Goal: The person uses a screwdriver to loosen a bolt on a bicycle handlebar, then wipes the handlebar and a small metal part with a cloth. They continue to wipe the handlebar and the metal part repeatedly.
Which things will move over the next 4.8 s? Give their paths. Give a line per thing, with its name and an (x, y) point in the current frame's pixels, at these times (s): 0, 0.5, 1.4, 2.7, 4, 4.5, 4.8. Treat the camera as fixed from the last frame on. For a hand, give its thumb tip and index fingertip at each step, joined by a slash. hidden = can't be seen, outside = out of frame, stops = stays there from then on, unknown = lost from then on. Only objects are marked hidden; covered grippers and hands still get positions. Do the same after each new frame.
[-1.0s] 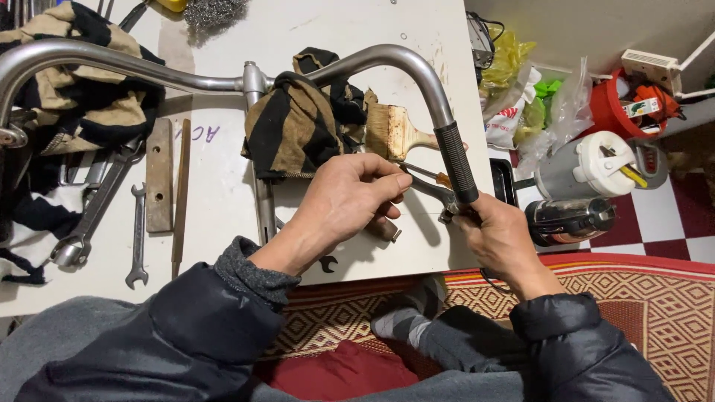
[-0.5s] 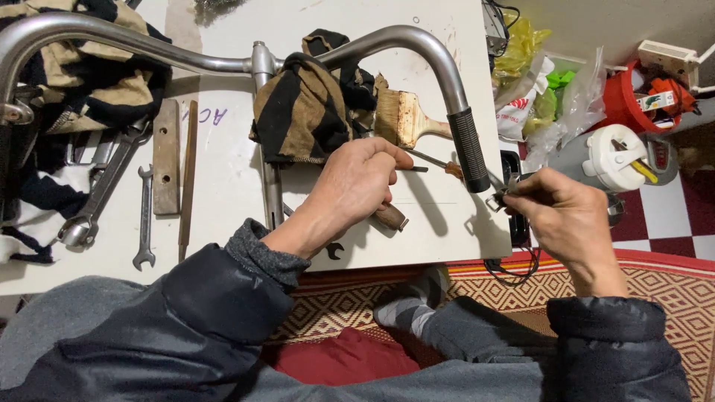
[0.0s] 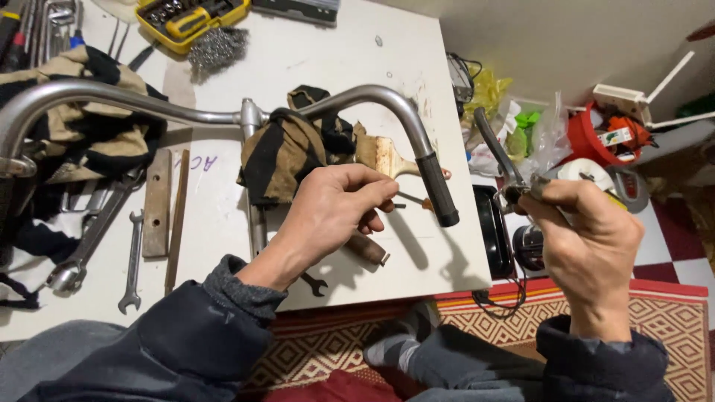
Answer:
black and silver brake lever: (508, 173) (415, 206) (379, 164) (405, 174) (404, 174) (408, 176) (411, 177)
small metal clamp band: (540, 185) (424, 251) (463, 169) (466, 150) (421, 148) stops
left hand: (394, 184)/(395, 199) (402, 186)/(376, 182) (370, 155)/(338, 181) (393, 147)/(388, 164) (395, 150)/(388, 164) (401, 145)/(398, 163) (403, 142)/(405, 153)
right hand: (523, 202)/(534, 199) (436, 248)/(431, 250) (460, 183)/(466, 174) (476, 134)/(483, 125) (435, 136)/(433, 125) (418, 138)/(428, 129) (417, 140)/(428, 130)

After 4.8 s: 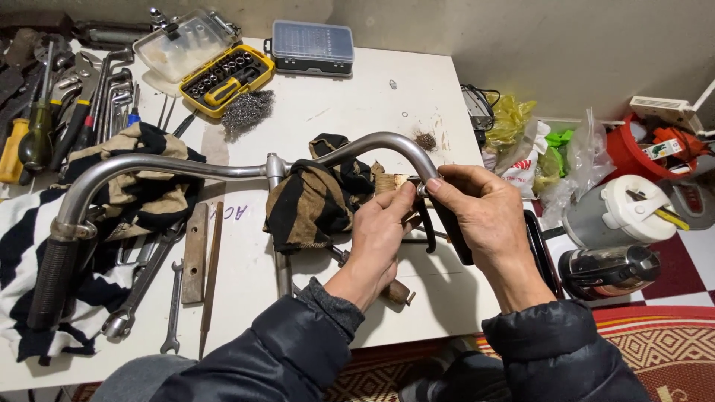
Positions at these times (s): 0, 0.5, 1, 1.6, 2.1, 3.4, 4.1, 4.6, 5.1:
left hand: (413, 182)/(417, 191) (423, 181)/(418, 186) (427, 185)/(423, 189) (420, 182)/(419, 191) stops
right hand: (426, 179)/(439, 168) (431, 179)/(444, 169) (447, 184)/(443, 170) (419, 205)/(426, 197) (417, 201)/(424, 206) (424, 302)/(431, 295) (418, 304)/(415, 295) (433, 316)/(419, 298) (447, 196)/(446, 184)

